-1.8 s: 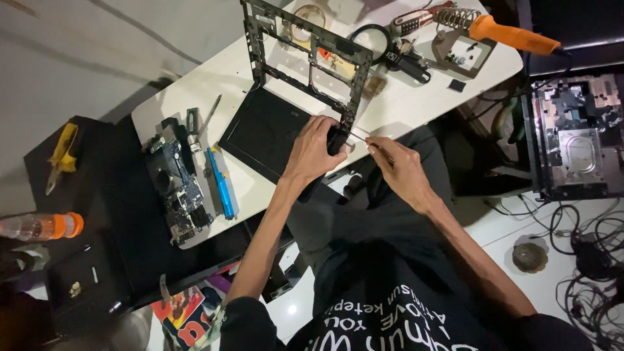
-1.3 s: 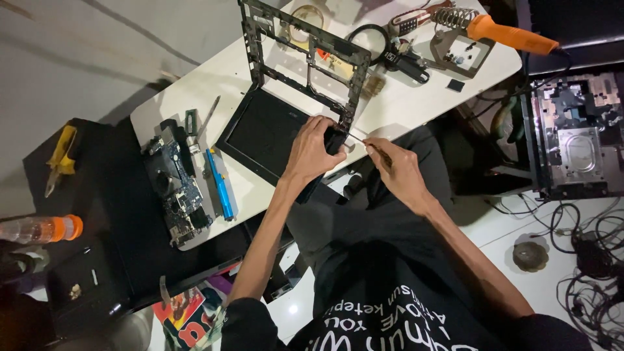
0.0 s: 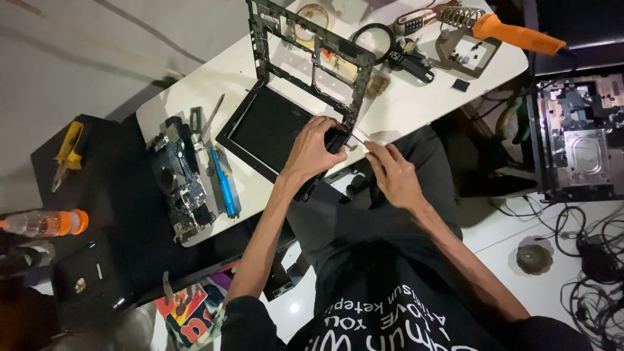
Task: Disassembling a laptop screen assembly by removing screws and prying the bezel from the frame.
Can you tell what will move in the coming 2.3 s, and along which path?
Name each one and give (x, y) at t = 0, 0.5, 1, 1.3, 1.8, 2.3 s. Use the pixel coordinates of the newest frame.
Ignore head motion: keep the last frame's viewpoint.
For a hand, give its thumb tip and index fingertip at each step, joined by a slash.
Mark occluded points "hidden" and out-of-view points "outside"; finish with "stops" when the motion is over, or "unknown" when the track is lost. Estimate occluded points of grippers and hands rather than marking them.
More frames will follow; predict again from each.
left hand: (347, 147)/(339, 129) (347, 136)/(335, 128) stops

